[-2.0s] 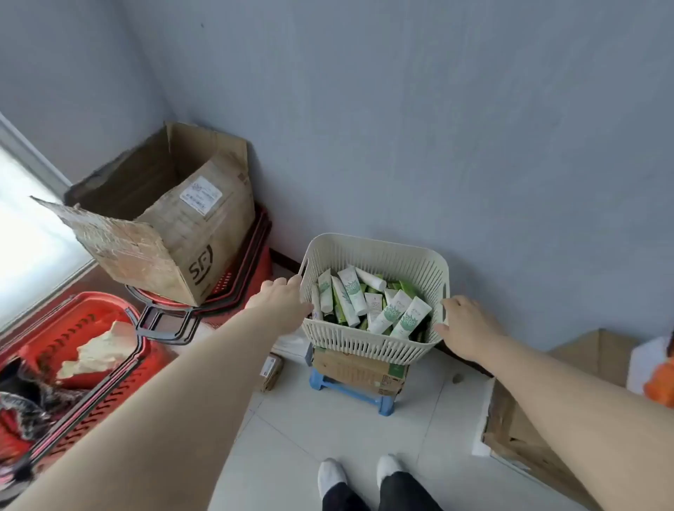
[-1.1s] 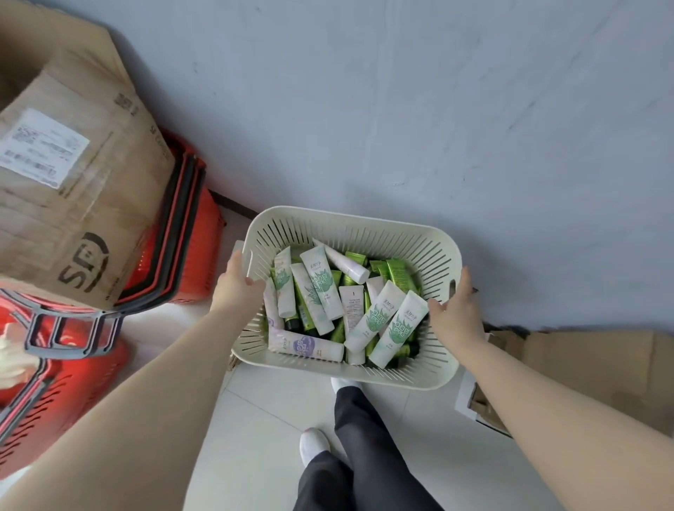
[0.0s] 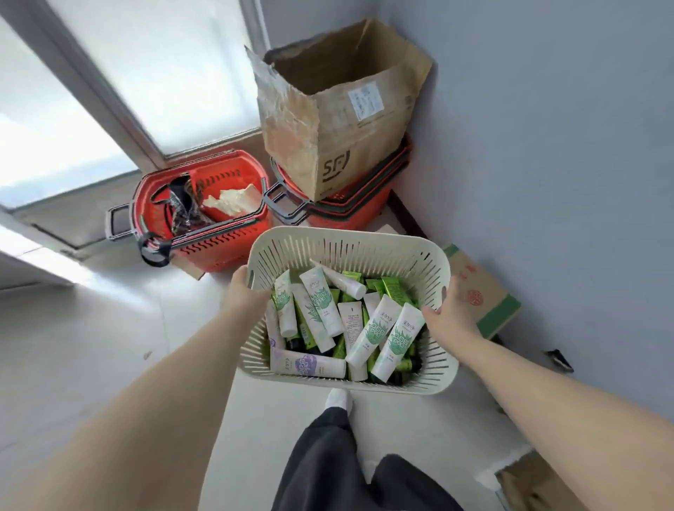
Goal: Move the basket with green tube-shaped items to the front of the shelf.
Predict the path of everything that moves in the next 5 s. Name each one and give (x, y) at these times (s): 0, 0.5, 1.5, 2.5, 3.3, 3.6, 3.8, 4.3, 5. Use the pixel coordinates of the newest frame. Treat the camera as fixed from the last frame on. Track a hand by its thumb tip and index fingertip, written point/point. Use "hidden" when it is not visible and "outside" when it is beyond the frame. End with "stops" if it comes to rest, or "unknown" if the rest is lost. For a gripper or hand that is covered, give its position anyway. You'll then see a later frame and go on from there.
cream slotted plastic basket: (349, 311) outside hidden hidden hidden hidden hidden hidden hidden
left hand: (266, 292)/(256, 266) outside unknown
right hand: (423, 306)/(437, 277) (324, 433)/(324, 377) outside unknown

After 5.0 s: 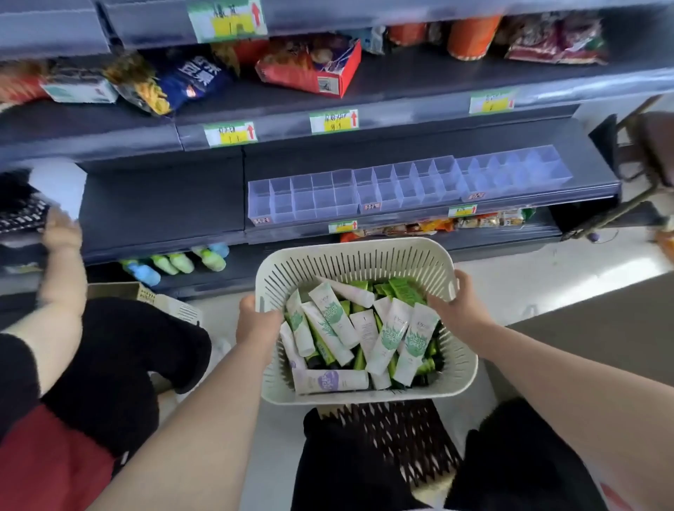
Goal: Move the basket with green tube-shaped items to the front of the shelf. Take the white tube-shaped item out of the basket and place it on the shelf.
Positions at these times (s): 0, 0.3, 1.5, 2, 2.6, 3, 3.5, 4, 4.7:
cream slotted plastic basket: (364, 322) (362, 307) (366, 278) stops
white tube with green label: (334, 314) (334, 314) (334, 314) (334, 314) (334, 314) (334, 314) (358, 285) (364, 281) (371, 242)
white tube with green label: (326, 333) (326, 333) (326, 333) (326, 333) (326, 333) (326, 333) (326, 333) (348, 290) (342, 253)
left hand: (276, 312)/(260, 295) (290, 296)/(274, 281) (326, 284)/(315, 265) (310, 223)/(313, 206) (337, 253)/(340, 247) (319, 257)/(323, 248) (323, 261)/(326, 252) (337, 270)/(332, 267) (326, 225)/(330, 228)
right hand: (429, 294)/(451, 271) (419, 282)/(434, 261) (400, 273)/(395, 254) (367, 226)/(363, 203) (374, 260)/(365, 247) (351, 264)/(336, 252) (347, 277)/(343, 257) (368, 268)/(362, 261) (374, 231)/(370, 225)

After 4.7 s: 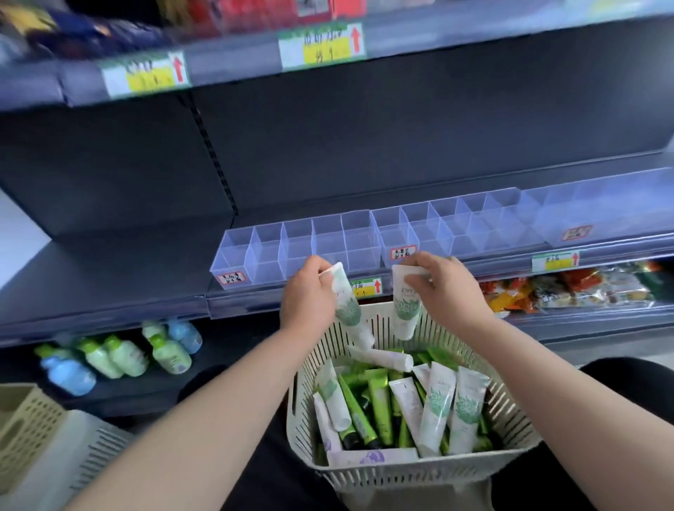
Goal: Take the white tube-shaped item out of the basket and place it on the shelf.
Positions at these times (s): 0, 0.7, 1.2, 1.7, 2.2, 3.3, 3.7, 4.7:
white tube with green label: (408, 301) (353, 200) (358, 212) (357, 213) (359, 206) stops
white tube with green label: (349, 307) (303, 186) (323, 205) stops
white tube with green label: (437, 408) (437, 408) (437, 408) (437, 408) (437, 408) (437, 408) (437, 401) (364, 318)
white tube with green label: (468, 411) (468, 411) (468, 411) (468, 411) (468, 411) (457, 412) (472, 383) (415, 325)
left hand: (325, 268)/(332, 272) (274, 168)/(283, 166) (314, 176)/(319, 180) (314, 184)/(322, 165) (326, 226)/(335, 208) (408, 346)/(413, 334) (428, 357)/(434, 347) (353, 299)/(362, 294)
right hand: (411, 274)/(402, 265) (358, 173)/(351, 168) (361, 190)/(350, 170) (366, 188)/(353, 166) (380, 230)/(368, 208) (459, 381)/(456, 355) (474, 362)/(468, 342) (420, 302)/(408, 290)

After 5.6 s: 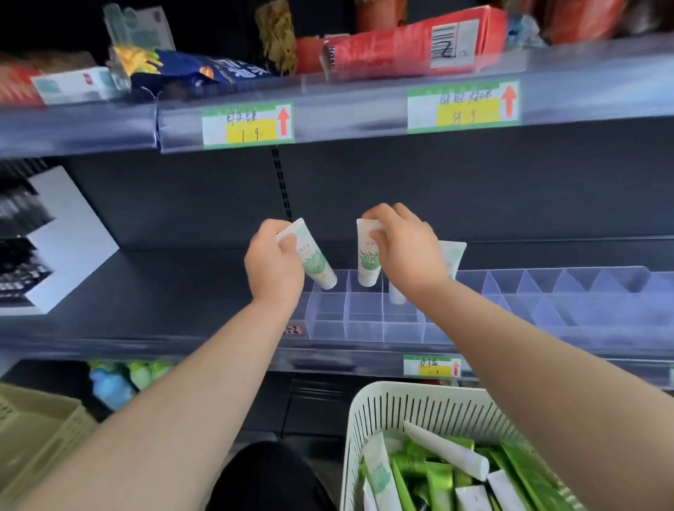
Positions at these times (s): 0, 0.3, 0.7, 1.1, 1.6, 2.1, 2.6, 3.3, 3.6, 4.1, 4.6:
white tube with green label: (310, 255) (311, 255) (323, 269) (324, 274) (320, 278) stops
white tube with green label: (369, 253) (355, 269) (355, 271) (355, 270) (362, 279) stops
white tube with green label: (380, 472) (380, 472) (380, 472) (380, 472) (380, 472) (380, 472) (382, 480) outside (429, 505) (409, 461) (404, 434)
white tube with purple label: (449, 451) (449, 451) (449, 451) (449, 451) (449, 451) (449, 451) (449, 451) (449, 451) (438, 445) (438, 455) (467, 444)
left hand: (281, 239)/(291, 233) (287, 234)/(297, 229) (312, 239)/(320, 239) (313, 241)/(324, 227) (355, 275)/(366, 261) (392, 390)/(401, 379) (367, 377)/(381, 372) (395, 475)/(391, 471) (405, 453)/(410, 457) (392, 417)/(395, 423) (397, 394)/(396, 392)
right hand: (382, 228)/(369, 216) (362, 242)/(354, 231) (364, 247)/(347, 225) (369, 246)/(352, 219) (414, 308)/(394, 282) (446, 425)/(424, 396) (381, 499)/(373, 481) outside/(440, 510) (460, 466)/(449, 437) (452, 462)/(459, 450) (463, 449)/(469, 433)

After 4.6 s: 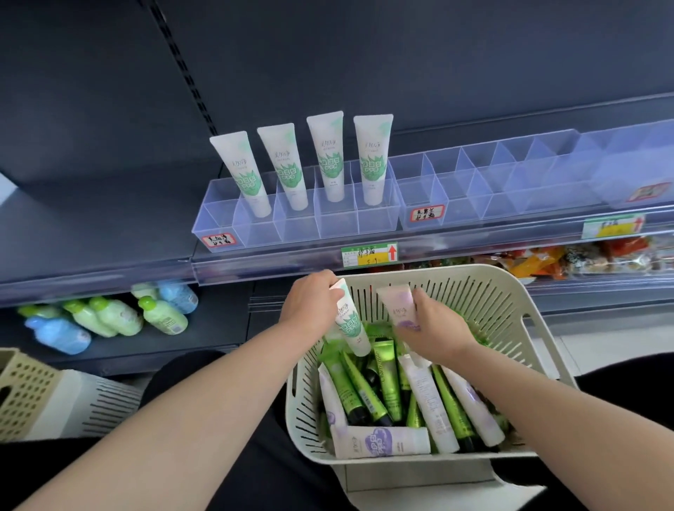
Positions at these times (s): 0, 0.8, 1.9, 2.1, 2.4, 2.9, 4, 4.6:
white tube with green label: (350, 319) (196, 175) (206, 176) (197, 160) stops
white tube with purple label: (403, 316) (282, 175) (232, 157) (204, 165) (199, 186) (201, 196) stops
white tube with purple label: (429, 404) (429, 404) (429, 404) (429, 404) (429, 404) (429, 404) (429, 404) (441, 392)
white tube with purple label: (474, 407) (474, 407) (474, 407) (474, 407) (474, 407) (474, 407) (477, 406) (474, 382)
left hand: (338, 285)/(338, 284) (123, 140)/(145, 131) (163, 143)/(169, 119) (151, 161)/(157, 143) (136, 180)/(142, 160) (168, 165)/(183, 145) (394, 338)/(409, 330) (413, 360)/(413, 353)
right hand: (402, 322)/(407, 308) (292, 132)/(279, 120) (228, 120)/(222, 110) (197, 129)/(192, 121) (198, 150)/(195, 155) (227, 156)/(223, 150) (444, 352)/(436, 350) (454, 340)/(448, 342)

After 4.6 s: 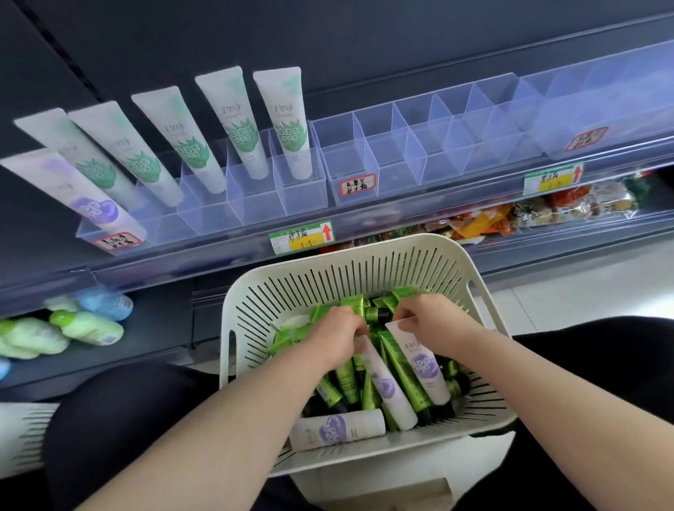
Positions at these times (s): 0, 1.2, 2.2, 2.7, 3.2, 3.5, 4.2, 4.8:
white tube with purple label: (384, 381) (145, 167) (146, 174) stops
white tube with purple label: (420, 361) (125, 144) (143, 189) stops
white tube with purple label: (337, 429) (337, 429) (337, 429) (337, 429) (338, 430) (344, 379) (342, 312) (301, 134)
white tube with purple label: (277, 397) (277, 397) (277, 397) (277, 397) (277, 397) (286, 415) (271, 329) (211, 136)
left hand: (363, 342)/(364, 334) (57, 118)/(82, 116) (124, 148)/(156, 123) (272, 316)/(296, 310) (264, 338)/(290, 332) (265, 364)/(277, 360) (277, 283)/(275, 292) (197, 76)/(205, 98)
right hand: (401, 318)/(396, 319) (135, 61)/(132, 77) (196, 127)/(175, 109) (343, 329)/(327, 327) (331, 436)/(321, 407) (351, 389)/(350, 374) (338, 284)/(335, 269) (301, 77)/(291, 62)

